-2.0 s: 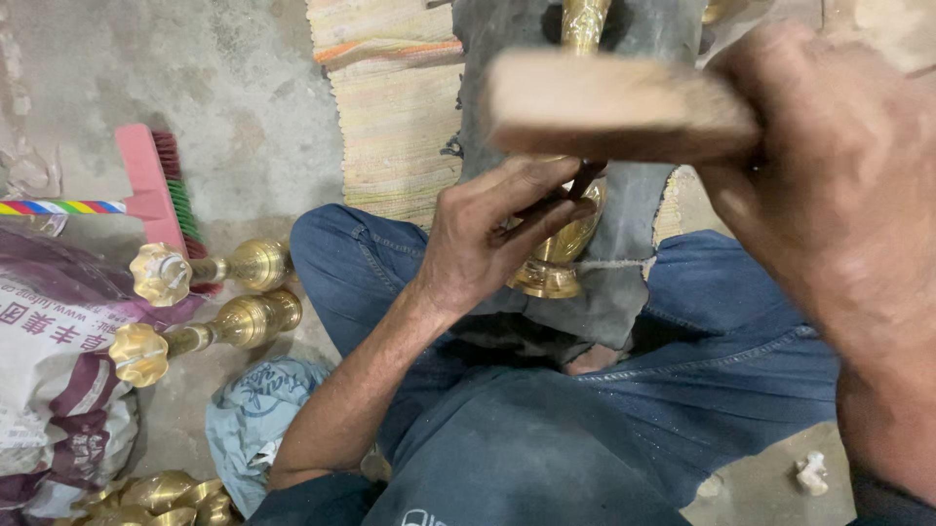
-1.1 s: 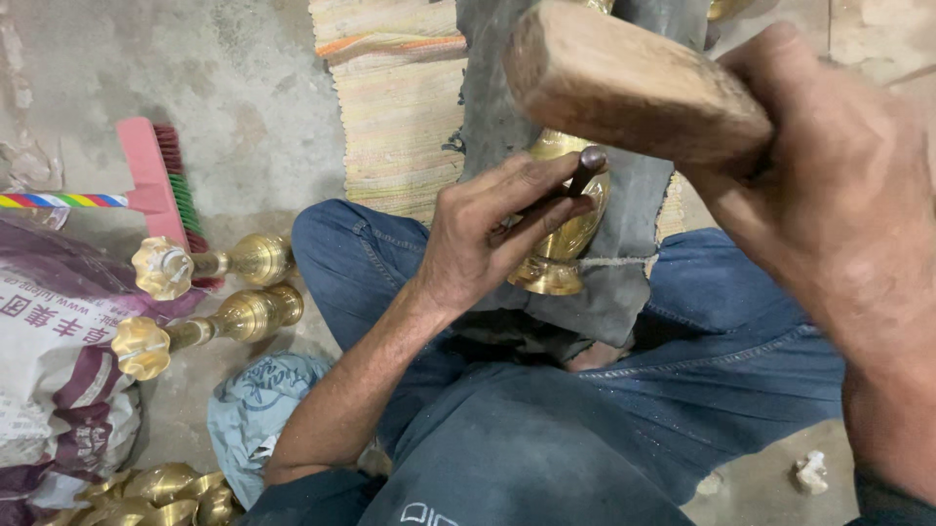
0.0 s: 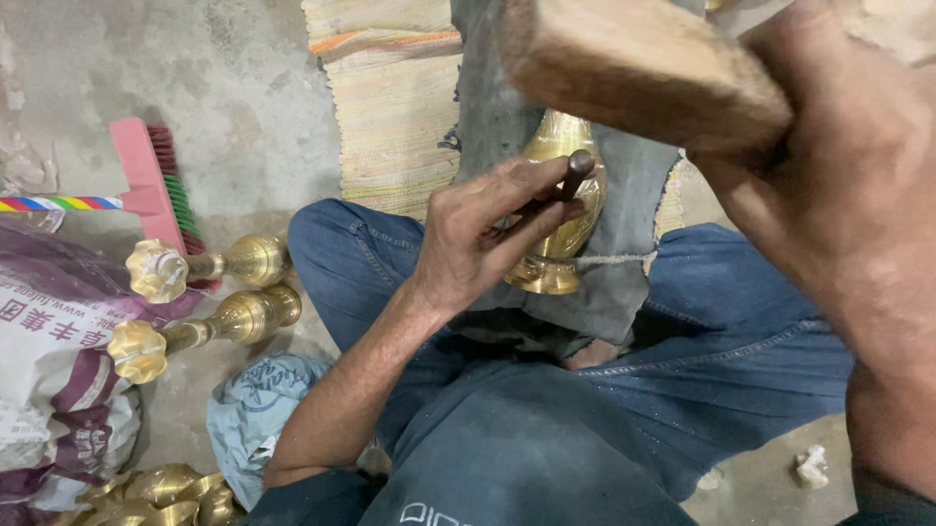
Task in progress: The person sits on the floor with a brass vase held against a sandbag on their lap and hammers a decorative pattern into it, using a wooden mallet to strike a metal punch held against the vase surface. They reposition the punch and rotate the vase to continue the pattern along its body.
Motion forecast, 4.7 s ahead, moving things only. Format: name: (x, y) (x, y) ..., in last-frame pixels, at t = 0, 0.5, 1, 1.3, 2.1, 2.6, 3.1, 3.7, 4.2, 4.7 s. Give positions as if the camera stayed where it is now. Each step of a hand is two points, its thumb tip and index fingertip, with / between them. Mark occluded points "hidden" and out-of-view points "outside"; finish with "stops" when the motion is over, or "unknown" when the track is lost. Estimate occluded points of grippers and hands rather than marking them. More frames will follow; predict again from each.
wooden block mallet: (658, 76) (624, 111) (630, 134) (658, 77) (641, 124) (643, 122) (614, 138) (592, 158) (597, 88) (659, 89)
metal punch: (573, 175) (568, 181) (563, 188) (569, 169) (568, 181) (563, 183) hidden hidden (470, 81) (571, 162)
engraved brass vase: (563, 153) (563, 153) (563, 153) (563, 153) (563, 153) (563, 153) (563, 153) (563, 153) (555, 165) (562, 228)
left hand: (562, 214)/(565, 166) (570, 215)/(572, 167) (565, 213)/(570, 176) (556, 209)/(561, 158) (568, 214)/(568, 173) (558, 209)/(558, 167) (554, 222)/(562, 189) (542, 223)/(547, 197) (480, 97)/(475, 60) (569, 208)/(571, 159)
right hand: (711, 129)/(739, 74) (722, 144)/(739, 104) (721, 140)/(737, 91) (718, 125)/(746, 95) (721, 130)/(744, 89) (731, 132)/(744, 104) (720, 146)/(739, 117) (700, 136)/(715, 115) (571, 182)/(588, 86) (632, 172)/(677, 134)

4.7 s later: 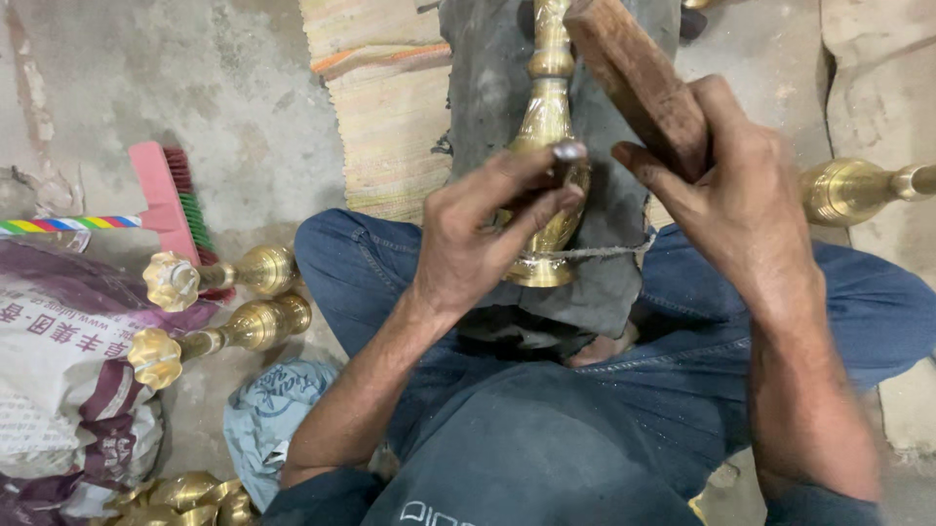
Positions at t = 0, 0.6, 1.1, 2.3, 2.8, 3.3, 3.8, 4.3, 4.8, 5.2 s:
wooden block mallet: (646, 85) (650, 130) (646, 140) (703, 73) (625, 123) (629, 118) (651, 110) (738, 79) (638, 117) (643, 115)
metal punch: (562, 161) (561, 179) hidden (581, 165) (577, 175) (581, 174) (582, 177) (588, 171) (566, 175) (572, 177)
left hand: (563, 205)/(561, 158) (565, 209)/(562, 174) (573, 215)/(578, 179) (570, 214)/(573, 159) (574, 209)/(575, 168) (576, 209)/(573, 168) (576, 208)/(580, 156) (570, 218)/(577, 168) stops
right hand: (625, 168)/(668, 128) (727, 153)/(740, 110) (724, 138)/(741, 107) (711, 134)/(742, 95) (701, 143)/(731, 98) (708, 130)/(727, 106) (702, 137)/(728, 89) (713, 138)/(733, 118) (717, 137)/(721, 101) (712, 120)/(739, 90)

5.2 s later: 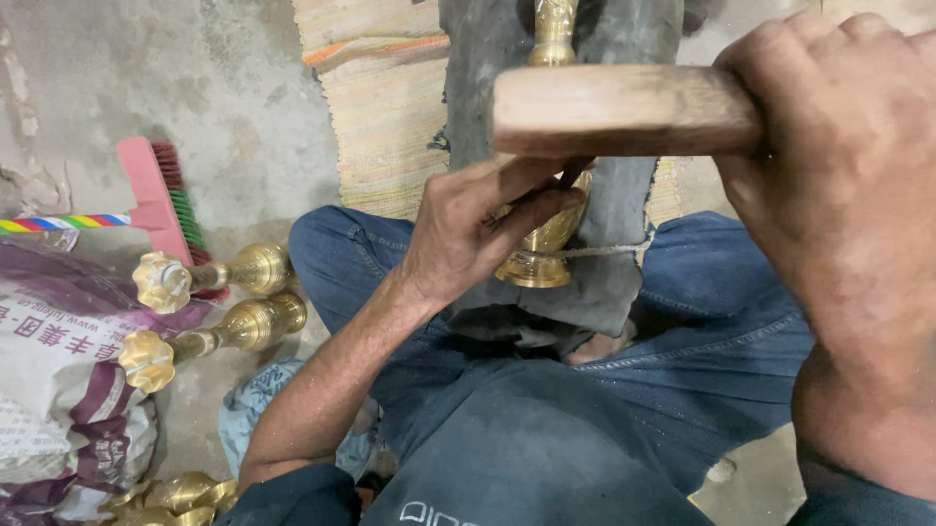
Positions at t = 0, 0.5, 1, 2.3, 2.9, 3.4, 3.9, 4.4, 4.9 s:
wooden block mallet: (643, 111) (662, 70) (627, 116) (623, 109) (785, 72) (623, 115) (660, 87) (625, 121) (631, 95)
metal punch: (570, 174) (577, 163) (572, 175) (571, 170) (575, 154) (568, 170) (581, 163) (568, 175) (545, 170)
left hand: (562, 209)/(570, 164) (558, 207)/(566, 153) (568, 210)/(576, 168) (565, 204)/(570, 167) (562, 199)/(568, 142) (566, 201)/(575, 153) (557, 203)/(567, 153) (552, 203)/(558, 169) (561, 204)/(552, 164)
right hand: (714, 116)/(742, 85) (694, 117)/(735, 85) (701, 122)/(720, 90) (710, 122)/(726, 83) (679, 107)/(711, 106) (722, 133)/(742, 104) (735, 137)/(746, 103) (730, 149)/(750, 123) (719, 111)/(737, 84)

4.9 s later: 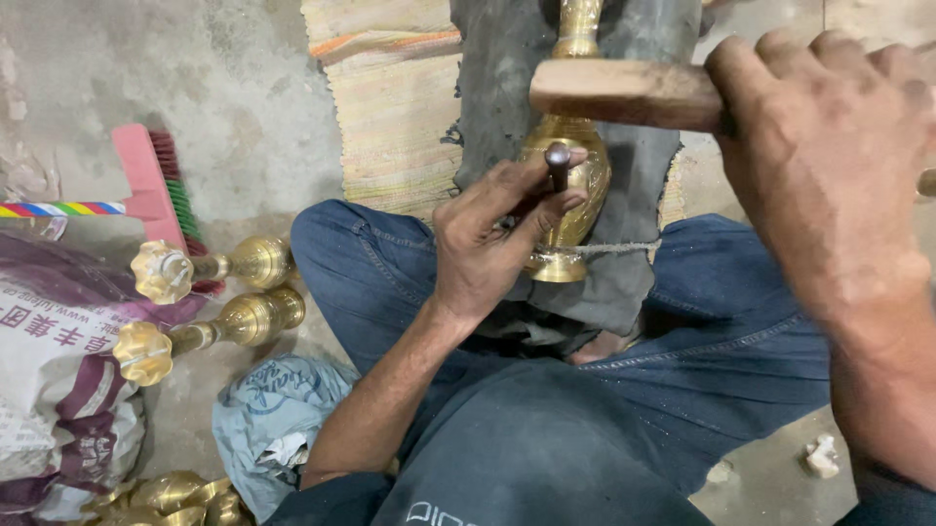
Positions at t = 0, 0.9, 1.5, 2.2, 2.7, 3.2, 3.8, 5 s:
wooden block mallet: (643, 95) (644, 127) (643, 117) (661, 97) (645, 127) (647, 143) (655, 102) (630, 163)
metal punch: (559, 167) (572, 184) (574, 182) (578, 176) (577, 182) (575, 181) (573, 180) hidden
left hand: (573, 201)/(566, 161) (573, 209)/(567, 176) (573, 213)/(569, 170) (572, 213)/(569, 165) (578, 211)/(569, 178) (576, 221)/(577, 191) (567, 215)/(558, 171) (556, 219)/(557, 193)
right hand: (731, 114)/(751, 87) (752, 138)/(766, 103) (722, 138)/(748, 81) (714, 152)/(747, 88) (759, 157)/(768, 110) (730, 143)/(739, 100) (718, 148)/(748, 86) (717, 169)/(728, 101)

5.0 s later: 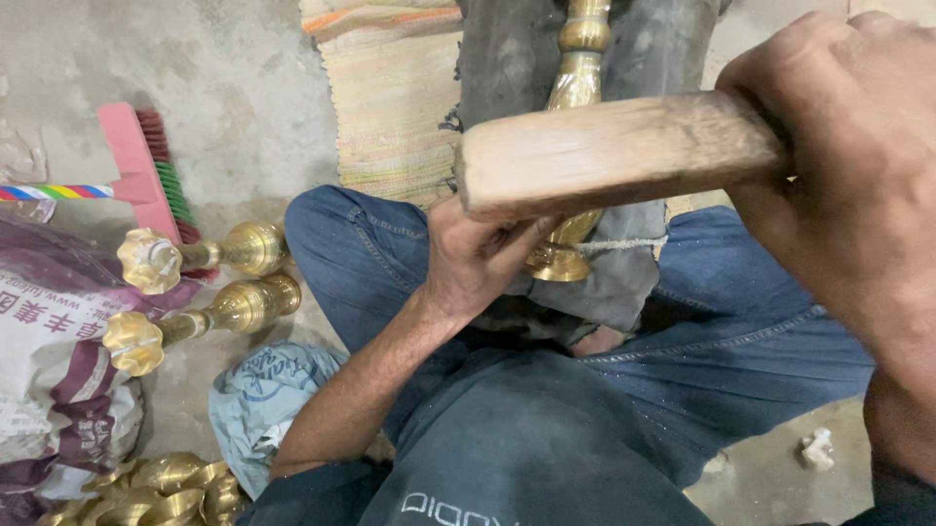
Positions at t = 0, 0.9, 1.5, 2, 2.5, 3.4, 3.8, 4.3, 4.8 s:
wooden block mallet: (636, 152) (630, 130) (620, 142) (599, 162) (567, 145) (575, 126) (584, 148) (578, 154) (597, 141)
metal punch: hidden (567, 188) hidden hidden hidden (518, 195) hidden hidden hidden
left hand: (558, 208)/(559, 182) (567, 209)/(559, 176) (564, 217)/(559, 188) (539, 210)/(540, 183) (519, 208)/(519, 184) (522, 209)/(516, 182) (532, 213)/(526, 186) stops
right hand: (728, 161)/(743, 89) (749, 124)/(761, 94) (721, 143)/(754, 103) (703, 135)/(713, 103) (684, 130)/(700, 99) (680, 122)/(705, 97) (694, 136)/(704, 83) (690, 143)/(718, 95) (696, 148)/(721, 104)

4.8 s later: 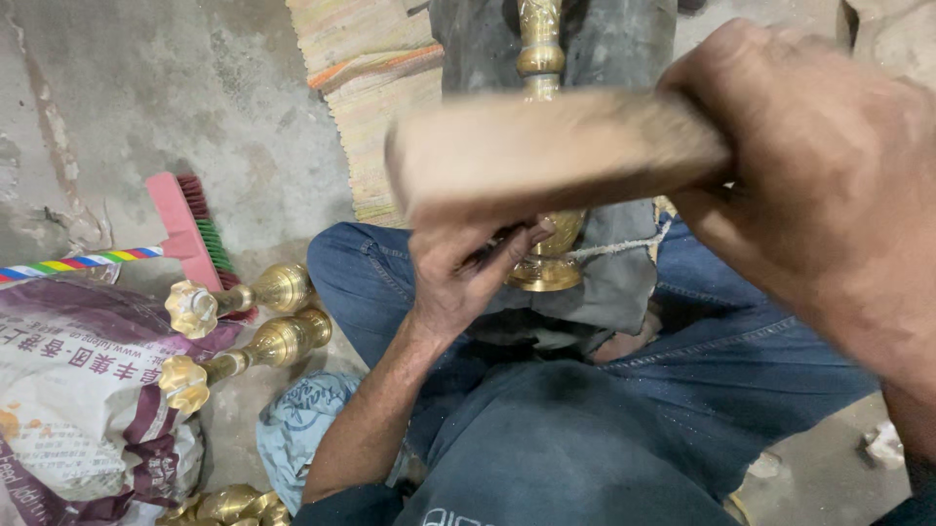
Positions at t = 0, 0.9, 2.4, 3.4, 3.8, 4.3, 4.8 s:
wooden block mallet: (578, 152) (545, 125) (664, 178) (698, 136) (709, 137) (697, 121) (653, 159)
metal punch: hidden (475, 167) hidden (580, 202) (585, 200) (584, 201) (576, 204)
engraved brass vase: (553, 231) (539, 172) (539, 140) stops
left hand: (532, 228)/(527, 208) (482, 184)/(482, 165) (574, 240)/(581, 197) stops
right hand: (676, 146)/(690, 102) (548, 211)/(585, 104) (741, 189)/(754, 154) (749, 178)/(767, 143) (747, 186)/(760, 134) (723, 179)/(765, 121) (741, 175)/(762, 134)

